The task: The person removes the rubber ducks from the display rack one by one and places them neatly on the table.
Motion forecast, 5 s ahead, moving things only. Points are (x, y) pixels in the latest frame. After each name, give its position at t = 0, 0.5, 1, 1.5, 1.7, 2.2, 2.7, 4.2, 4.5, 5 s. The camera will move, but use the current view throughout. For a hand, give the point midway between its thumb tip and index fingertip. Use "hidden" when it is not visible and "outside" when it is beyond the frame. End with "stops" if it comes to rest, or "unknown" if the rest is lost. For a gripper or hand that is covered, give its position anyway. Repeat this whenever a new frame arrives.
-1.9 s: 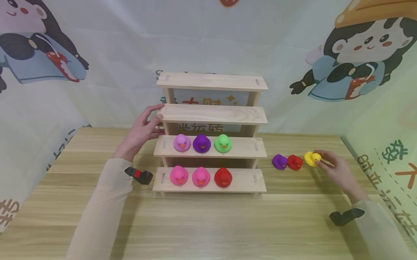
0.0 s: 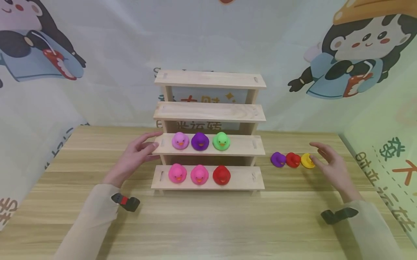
green rubber duck: (222, 142) (222, 142) (222, 142) (222, 142) (222, 142) (222, 142) (221, 142) (262, 146) (268, 146) (278, 149)
right hand: (298, 148) (284, 141) (274, 136) (253, 133) (235, 133) (213, 132) (211, 137) (251, 141) (258, 142) (267, 145)

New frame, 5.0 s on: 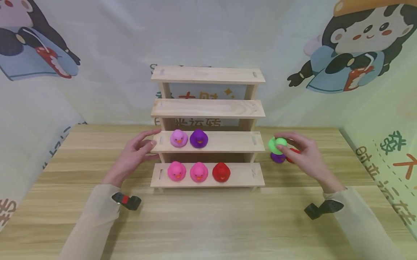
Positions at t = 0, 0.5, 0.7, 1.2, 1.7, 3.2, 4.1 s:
green rubber duck: (278, 145) (285, 150) (286, 155) (286, 162) (285, 168) (283, 171) (282, 171)
right hand: (267, 142) (274, 146) (274, 150) (277, 157) (275, 162) (273, 168) (273, 151)

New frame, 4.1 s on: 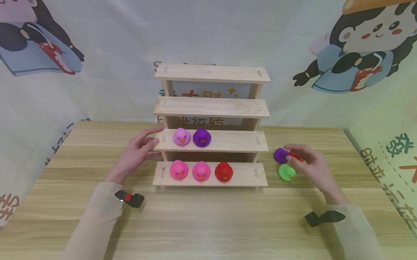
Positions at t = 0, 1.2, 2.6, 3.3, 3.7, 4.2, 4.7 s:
dark purple rubber duck: (202, 138) (202, 138) (201, 138) (203, 140) (208, 139) (221, 138) (234, 138)
right hand: (276, 151) (237, 127) (197, 133) (198, 135) (203, 134) (216, 133) (230, 134)

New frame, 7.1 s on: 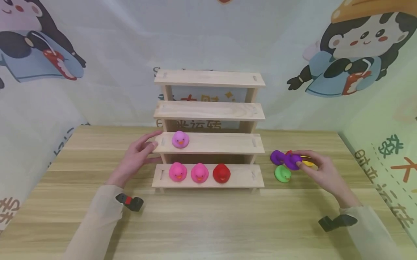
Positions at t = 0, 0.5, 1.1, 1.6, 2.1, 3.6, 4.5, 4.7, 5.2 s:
dark purple rubber duck: (293, 161) (299, 168) (300, 173) (298, 173) stops
right hand: (284, 157) (291, 163) (290, 168) (289, 168) (288, 163) (254, 140) (231, 136) (224, 135) (205, 135)

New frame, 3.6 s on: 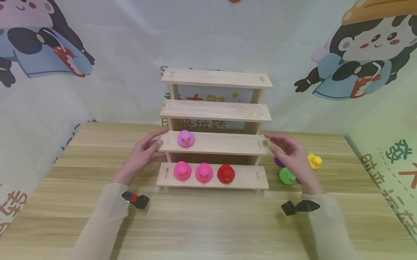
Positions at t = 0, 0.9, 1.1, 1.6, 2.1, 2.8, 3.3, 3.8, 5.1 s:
lilac rubber duck: (186, 139) (186, 139) (186, 139) (186, 139) (186, 139) (185, 140) (186, 142) (190, 144) (219, 139)
right hand: (260, 141) (236, 136) (229, 135) (210, 135) (192, 134) (180, 137) (181, 140) (186, 140) (213, 136)

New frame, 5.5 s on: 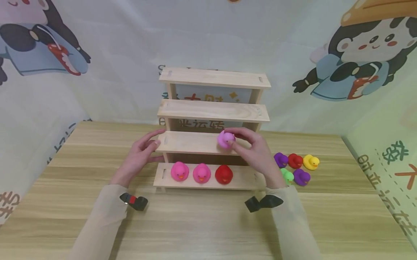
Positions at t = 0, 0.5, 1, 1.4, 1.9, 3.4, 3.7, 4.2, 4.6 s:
lilac rubber duck: (226, 139) (239, 141) (258, 142) (274, 145) (292, 151) (321, 171) (321, 174) (319, 178) (318, 178)
right hand: (220, 136) (232, 136) (251, 138) (266, 141) (283, 146) (310, 166) (311, 168) (308, 171) (306, 171)

